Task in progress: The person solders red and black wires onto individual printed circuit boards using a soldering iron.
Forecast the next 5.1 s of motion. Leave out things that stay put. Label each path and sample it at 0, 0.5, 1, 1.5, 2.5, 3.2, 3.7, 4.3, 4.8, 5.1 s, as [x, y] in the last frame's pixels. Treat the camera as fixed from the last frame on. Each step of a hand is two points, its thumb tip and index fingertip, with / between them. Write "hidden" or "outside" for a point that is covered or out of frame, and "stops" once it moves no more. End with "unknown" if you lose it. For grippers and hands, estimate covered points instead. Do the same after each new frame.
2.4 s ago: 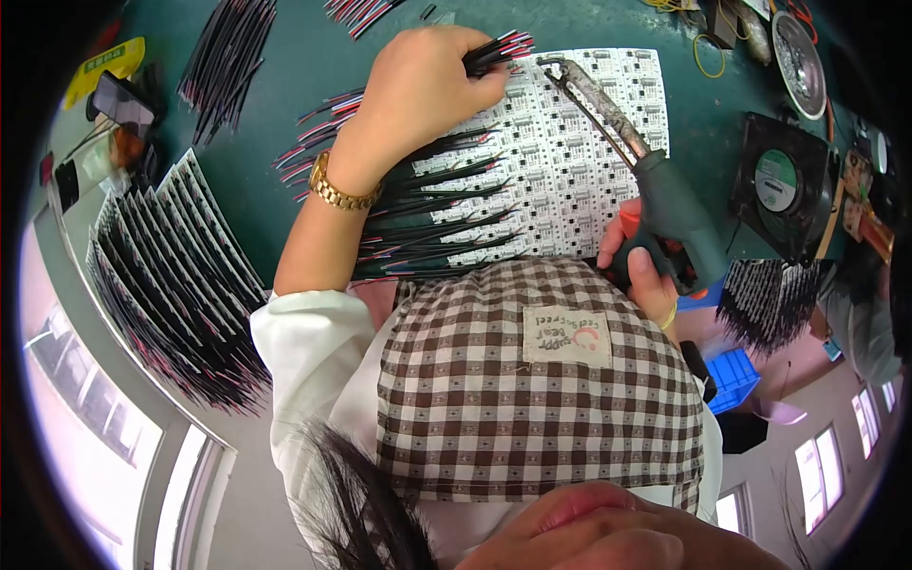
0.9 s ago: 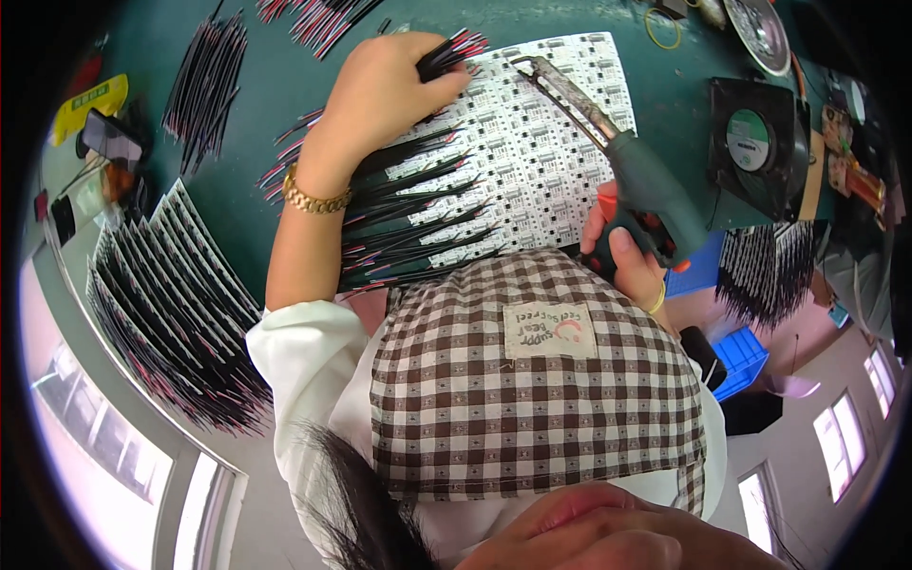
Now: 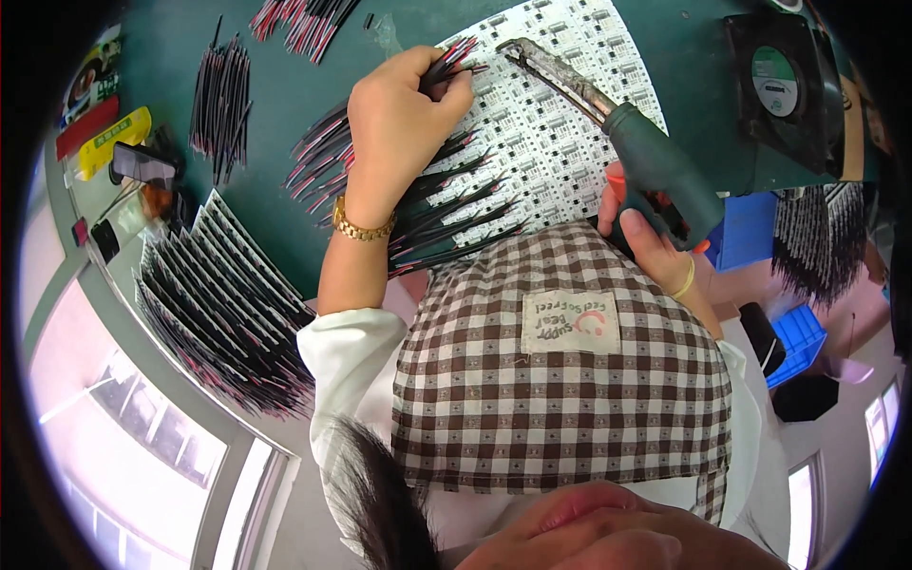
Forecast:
green-handled soldering gun: [641, 138] [621, 140] [627, 150] [635, 147] [629, 159] [621, 159] [651, 186] [653, 191] [663, 175] [660, 169]
handful of black and red wires: [436, 73] [434, 74] [448, 85] [440, 83] [435, 84] [430, 82] [440, 91] [447, 120] [442, 105] [436, 109]
left hand: [459, 76]/[446, 68] [457, 77]/[444, 64] [466, 89]/[454, 69] [459, 86]/[448, 67] [458, 89]/[441, 77] [459, 90]/[441, 88] [463, 98]/[437, 96] [450, 105]/[445, 97] [458, 100]/[455, 76] [460, 96]/[450, 89]
right hand: [615, 212]/[606, 176] [601, 219]/[598, 198] [604, 225]/[606, 203] [609, 220]/[598, 200] [602, 233]/[593, 200] [597, 232]/[588, 210] [622, 255]/[617, 198] [625, 255]/[618, 209] [641, 242]/[629, 192] [637, 237]/[624, 187]

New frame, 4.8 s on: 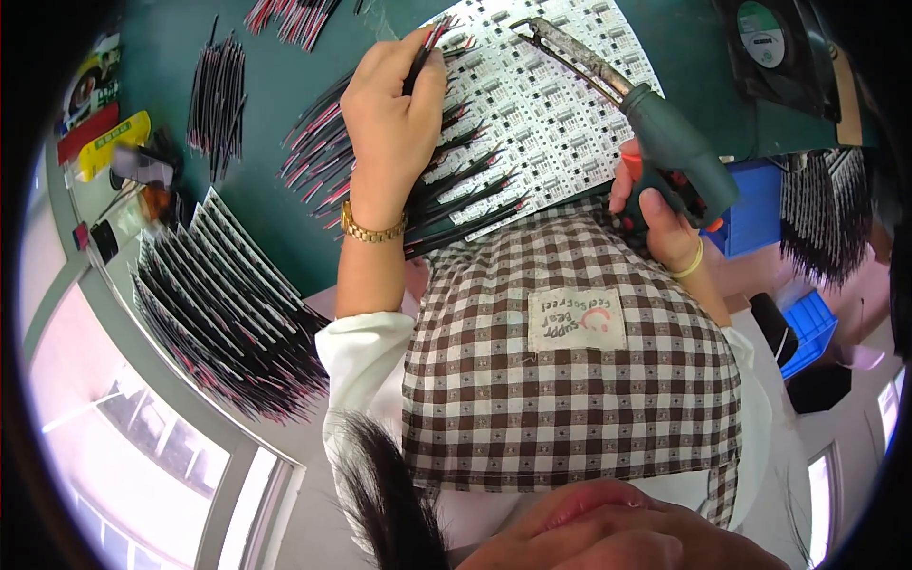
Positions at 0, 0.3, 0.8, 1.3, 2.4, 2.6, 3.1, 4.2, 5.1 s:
green-handled soldering gun: [657, 121] [653, 115] [652, 128] [625, 140] [639, 151] [626, 149] [623, 151] [627, 160] [676, 182]
handful of black and red wires: [419, 66] [413, 70] [429, 65] [443, 73] [442, 68] [437, 73] [442, 74] [456, 72] [454, 104]
left hand: [435, 59]/[431, 36] [437, 56]/[427, 49] [461, 65]/[442, 51] [465, 66]/[446, 59] [462, 76]/[450, 63] [461, 79]/[446, 64] [465, 77]/[451, 64] [462, 79]/[460, 60] [465, 109]/[456, 90]
right hand: [641, 194]/[623, 144] [636, 188]/[618, 139] [624, 200]/[618, 173] [605, 213]/[598, 158] [622, 220]/[604, 165] [614, 223]/[595, 190] [604, 229]/[600, 177] [617, 231]/[607, 193] [654, 245]/[638, 180]

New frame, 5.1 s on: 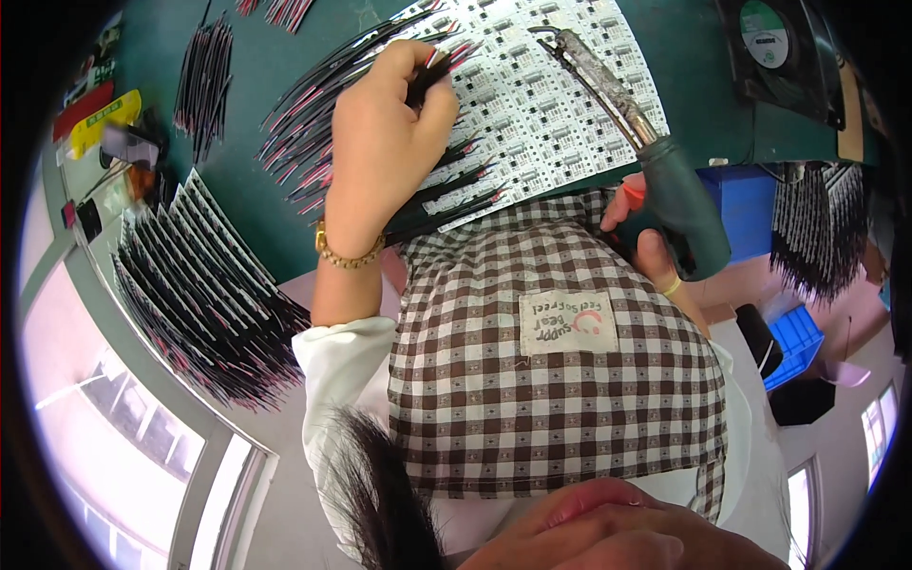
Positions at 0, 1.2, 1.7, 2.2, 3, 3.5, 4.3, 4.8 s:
green-handled soldering gun: [667, 171] [644, 169] [638, 174] [629, 175] [629, 184] [631, 179] [641, 173] [627, 179]
left hand: [438, 84]/[429, 64] [470, 75]/[451, 66] [465, 85]/[448, 72] [456, 83]/[450, 77] [453, 84]/[440, 89] [450, 80]/[439, 74] [456, 91]/[438, 84] [459, 96]/[448, 82]
right hand: [640, 239]/[625, 168] [621, 241]/[605, 172] [614, 238]/[602, 196] [603, 241]/[596, 197] [596, 252]/[594, 210] [601, 250]/[595, 188] [617, 233]/[605, 187] [602, 250]/[597, 208]

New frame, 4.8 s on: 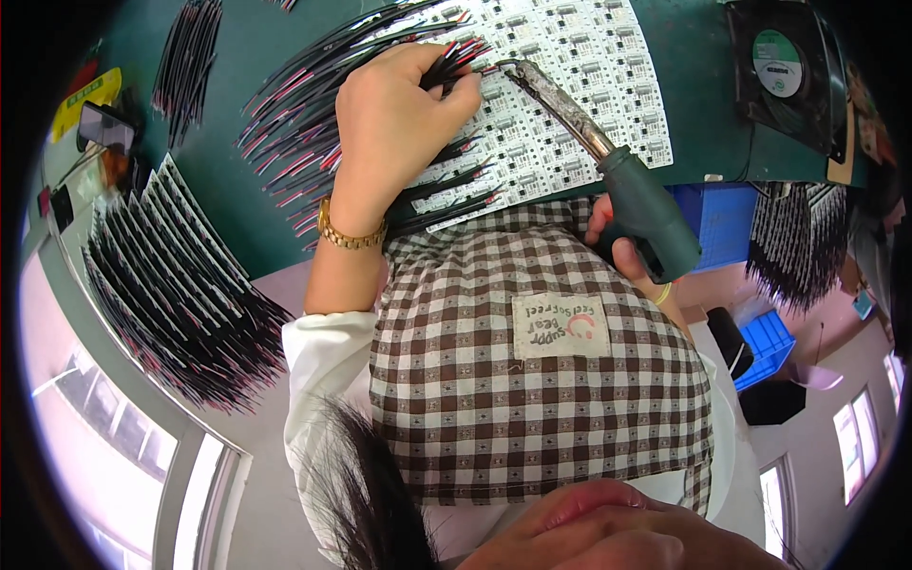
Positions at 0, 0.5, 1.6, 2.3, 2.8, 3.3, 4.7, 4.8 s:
green-handled soldering gun: [630, 182] [645, 184] [641, 186] [626, 196] [647, 205] [659, 214] [651, 211] [653, 209]
handful of black and red wires: [442, 70] [441, 74] [444, 65] [445, 64] [444, 72] [290, 89] [474, 126] [477, 123]
left hand: [469, 81]/[458, 67] [466, 83]/[453, 66] [463, 79]/[454, 63] [472, 87]/[462, 73] [460, 94]/[449, 78] [327, 55]/[321, 51] [475, 111]/[504, 91] [473, 109]/[496, 94]
right hand: [603, 252]/[596, 209] [618, 249]/[608, 190] [616, 249]/[605, 198] [591, 247]/[590, 218] [609, 264]/[605, 200] [632, 265]/[624, 204] [624, 276]/[617, 202] [618, 256]/[613, 219]

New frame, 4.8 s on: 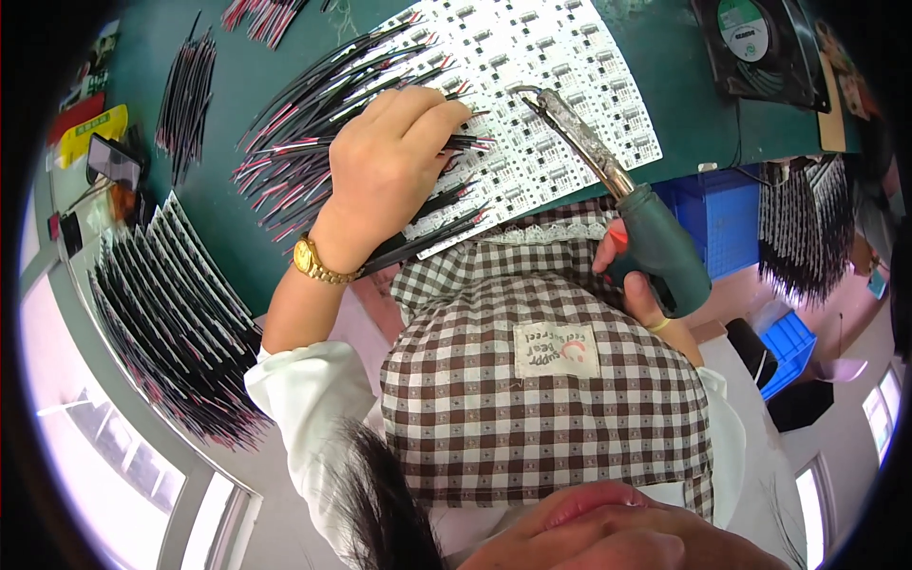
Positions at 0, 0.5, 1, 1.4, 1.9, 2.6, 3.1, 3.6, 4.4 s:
green-handled soldering gun: [648, 218] [633, 212] [630, 233] [631, 229] [648, 219] [686, 234] [668, 208] [633, 232] [620, 232]
handful of black and red wires: [445, 145] [253, 154] [141, 245] [151, 235] [158, 191] hidden hidden hidden hidden
left hand: [440, 132]/[460, 112] [280, 100]/[246, 82] [90, 244]/[79, 247] [99, 244]/[83, 250] [115, 164]/[128, 142] [282, 53]/outside [361, 171]/[371, 163] [459, 141]/[462, 133] [456, 142]/[461, 137]
right hand: [616, 274]/[607, 235] [603, 274]/[587, 223] [600, 318]/[589, 234] [599, 310]/[589, 229] [615, 298]/[603, 219] [649, 304]/[642, 230] [637, 267]/[630, 207] [608, 304]/[597, 236] [593, 297]/[584, 239]

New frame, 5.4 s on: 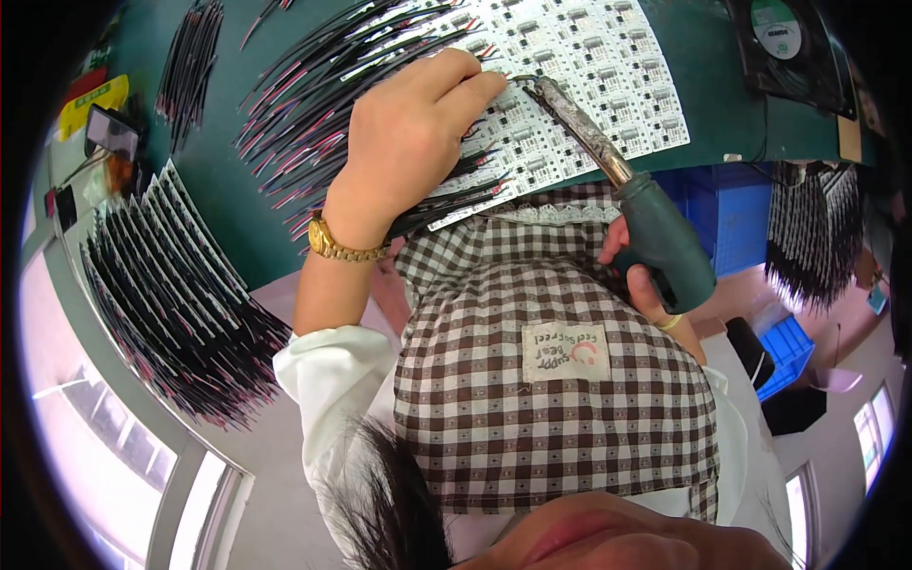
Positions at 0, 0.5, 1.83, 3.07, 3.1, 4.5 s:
green-handled soldering gun: [648, 208] [664, 211] [717, 247] [657, 236] [657, 235] [676, 250]
single black cable with red lead: hidden hidden outside [484, 131] stops
left hand: [460, 93]/[496, 81] [462, 92]/[494, 85] outside [508, 126]/[500, 127] [506, 126]/[499, 126] [500, 132]/[494, 120]
right hand: [624, 278]/[619, 233] [637, 287]/[621, 209] [678, 317]/[671, 245] [632, 302]/[625, 251] [630, 303]/[624, 251] [653, 317]/[634, 252]

